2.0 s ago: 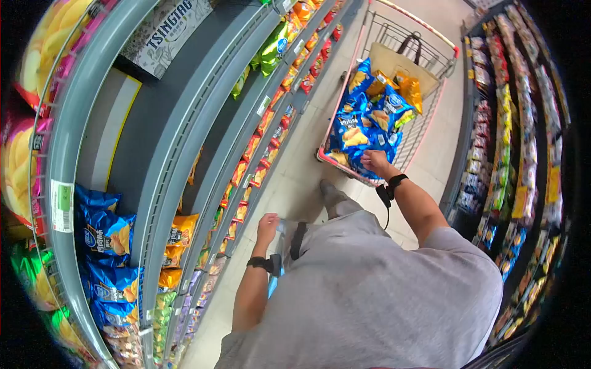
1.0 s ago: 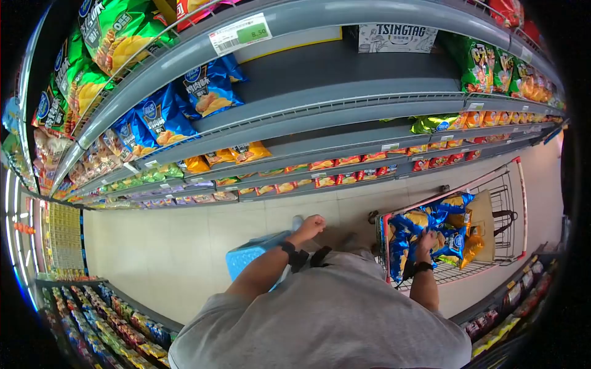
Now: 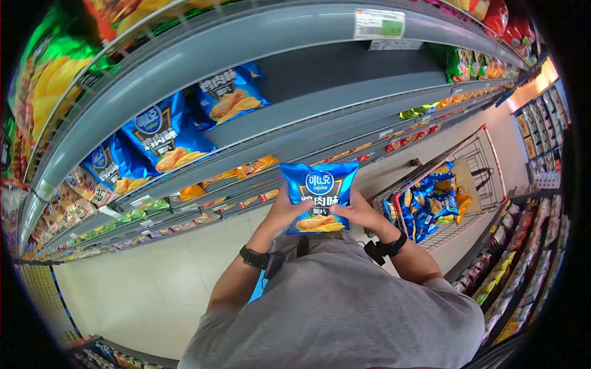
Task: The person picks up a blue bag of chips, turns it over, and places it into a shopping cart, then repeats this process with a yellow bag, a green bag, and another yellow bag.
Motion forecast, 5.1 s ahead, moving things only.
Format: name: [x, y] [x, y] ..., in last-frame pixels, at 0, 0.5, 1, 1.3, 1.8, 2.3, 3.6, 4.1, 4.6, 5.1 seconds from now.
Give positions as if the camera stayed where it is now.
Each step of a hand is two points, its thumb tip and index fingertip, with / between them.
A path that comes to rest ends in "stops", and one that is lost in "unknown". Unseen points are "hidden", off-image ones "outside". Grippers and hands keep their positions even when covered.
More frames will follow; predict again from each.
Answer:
blue chicken-flavor chip bag: [319, 196] [290, 196] [298, 195] [306, 179] [259, 199] [293, 188] [300, 181] [305, 165] [263, 173] [235, 101]
left hand: [312, 200]/[300, 179] [281, 201]/[264, 176] [287, 197]/[274, 173] [278, 194]/[249, 166] [261, 206]/[243, 180] [287, 217]/[269, 181] [287, 230]/[268, 178] [278, 207]/[261, 167] [256, 191]/[252, 163] [226, 128]/[199, 97]
right hand: [330, 208]/[332, 183] [300, 210]/[300, 179] [309, 214]/[305, 182] [312, 190]/[316, 168] [301, 223]/[289, 206] [305, 205]/[313, 167] [324, 171]/[307, 173] [326, 167]/[320, 154] [297, 182]/[295, 144] [252, 124]/[265, 84]

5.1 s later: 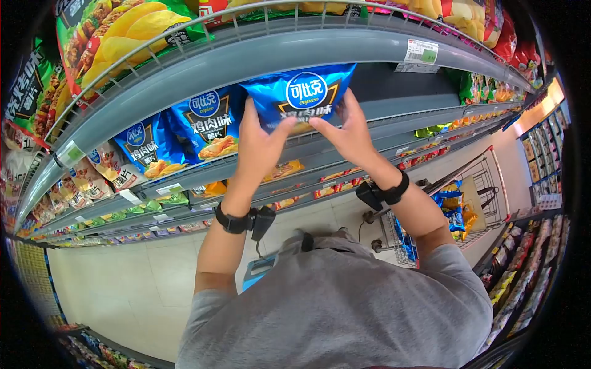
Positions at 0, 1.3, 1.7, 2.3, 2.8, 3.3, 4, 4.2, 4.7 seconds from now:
blue chicken-flavor chip bag: [299, 98] [286, 101] stops
blue chicken-flavor chip bag: [453, 219] [453, 219] [453, 219] [453, 219] [451, 219] [454, 208] [353, 235] [344, 240] [359, 215]
left hand: [294, 118]/[268, 88] [322, 172]/[323, 161] [339, 221]/[344, 217] [407, 219]/[409, 216] [417, 221]/[418, 216] [403, 219]/[403, 212] [346, 235]/[332, 224] [333, 237]/[320, 225] [359, 244]/[342, 222]
right hand: [313, 119]/[326, 87] [376, 169]/[374, 160] [416, 238]/[415, 238] [457, 231]/[459, 236] [455, 226]/[456, 228] [459, 206]/[458, 204] [381, 227]/[376, 201] [360, 244]/[352, 223] [369, 221]/[366, 200]

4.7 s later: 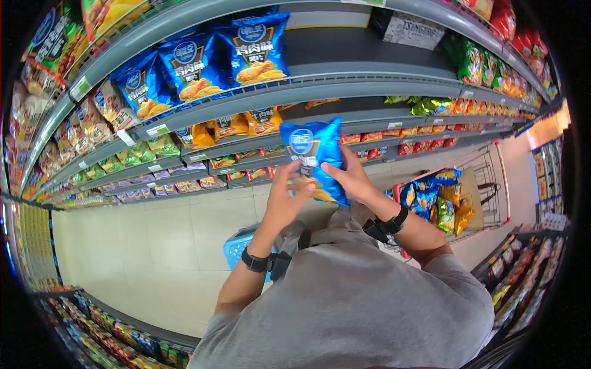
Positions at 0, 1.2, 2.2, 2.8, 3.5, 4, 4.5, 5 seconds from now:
blue chicken-flavor chip bag: [316, 160] [318, 164] [328, 141] [357, 133] [357, 31] [328, 33] [313, 28] [316, 27]
left hand: [312, 188]/[296, 162] [301, 190]/[284, 155] [309, 189]/[299, 159] [344, 150]/[331, 135] [347, 39]/[329, 28] [329, 42]/[319, 24] [306, 39]/[292, 26] [314, 29]/[299, 15]
right hand: [324, 165]/[327, 147] [338, 162]/[325, 163] [336, 165]/[345, 136] [380, 147]/[379, 127] [385, 54]/[380, 36] [333, 37]/[333, 28] [322, 29]/[322, 25] [317, 30]/[318, 23]

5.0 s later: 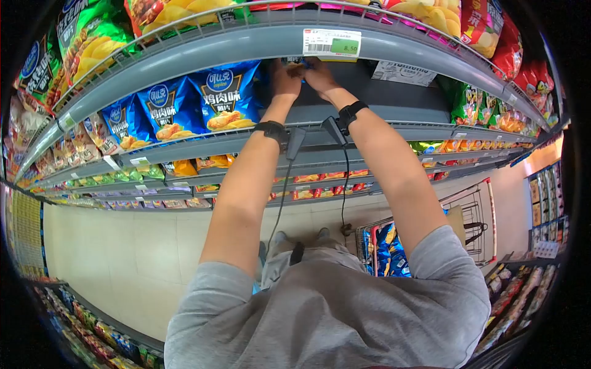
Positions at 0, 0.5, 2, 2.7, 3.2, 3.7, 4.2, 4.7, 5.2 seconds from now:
blue chicken-flavor chip bag: hidden hidden [407, 257] [385, 194] [289, 206] [342, 214] [378, 205] [395, 197] [428, 187]
left hand: [294, 69]/[279, 53] [302, 79]/[300, 65] [508, 290]/[516, 291] [332, 253]/[344, 230] [257, 207]/[273, 195] [338, 218]/[325, 195] [377, 200]/[363, 184] [386, 197]/[371, 183] [416, 195]/[416, 177]
right hand: [297, 70]/[300, 60] [353, 149]/[345, 140] [415, 253]/[414, 257] [426, 211]/[422, 198] [328, 241]/[323, 233] [352, 224]/[357, 197] [394, 197]/[384, 189] [411, 191]/[396, 192] [439, 185]/[422, 183]

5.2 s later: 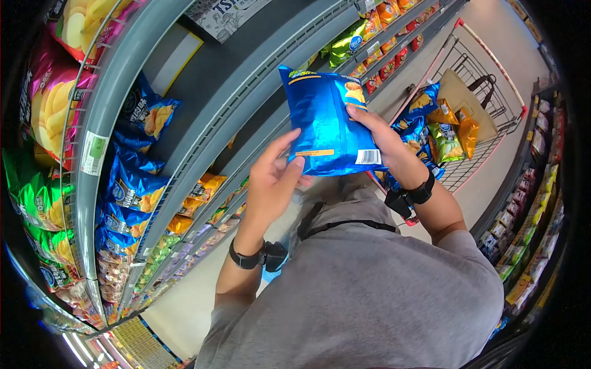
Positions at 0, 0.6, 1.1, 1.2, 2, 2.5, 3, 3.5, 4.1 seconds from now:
blue chicken-flavor chip bag: [331, 125] [321, 140] [314, 150] [313, 150] [220, 111] [196, 99] [184, 88] [181, 97] [187, 84]
left hand: [302, 160]/[296, 131] [304, 182]/[311, 168] [318, 208]/[312, 185] [316, 209]/[311, 184] [219, 136]/[204, 123] [162, 106]/[151, 107] [165, 99]/[155, 95] [162, 107]/[159, 104] [155, 103]/[148, 98]
right hand: [349, 107]/[333, 114] [342, 115]/[322, 126] [335, 121]/[313, 133] [335, 121]/[311, 133] [248, 145]/[226, 115] [184, 111]/[170, 85] [183, 102]/[168, 83] [149, 104]/[148, 97] [145, 94]/[145, 88]

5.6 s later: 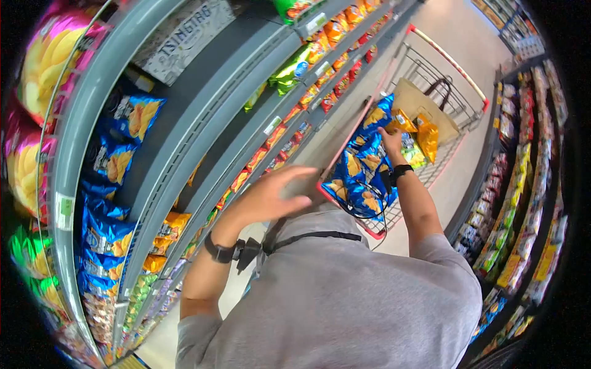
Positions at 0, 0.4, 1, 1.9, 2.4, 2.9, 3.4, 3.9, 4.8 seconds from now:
blue chicken-flavor chip bag: [378, 114] [377, 117] [282, 129] [174, 294] [167, 299] [172, 283] [161, 290] [145, 267] [109, 186]
left hand: [307, 208]/[314, 175] [246, 225]/[245, 215] [224, 224]/[230, 211] [167, 290]/[174, 274] [171, 300]/[164, 284] [179, 298]/[173, 278] [171, 308]/[161, 291] [166, 298]/[138, 279] [108, 194]/[86, 197]
right hand: [380, 127]/[392, 127] [386, 121]/[389, 120] [316, 132]/[320, 131] [171, 287]/[170, 268] [175, 296]/[168, 274] [171, 265]/[179, 258] [163, 266]/[170, 259] [153, 276]/[147, 246] [120, 185]/[106, 157]

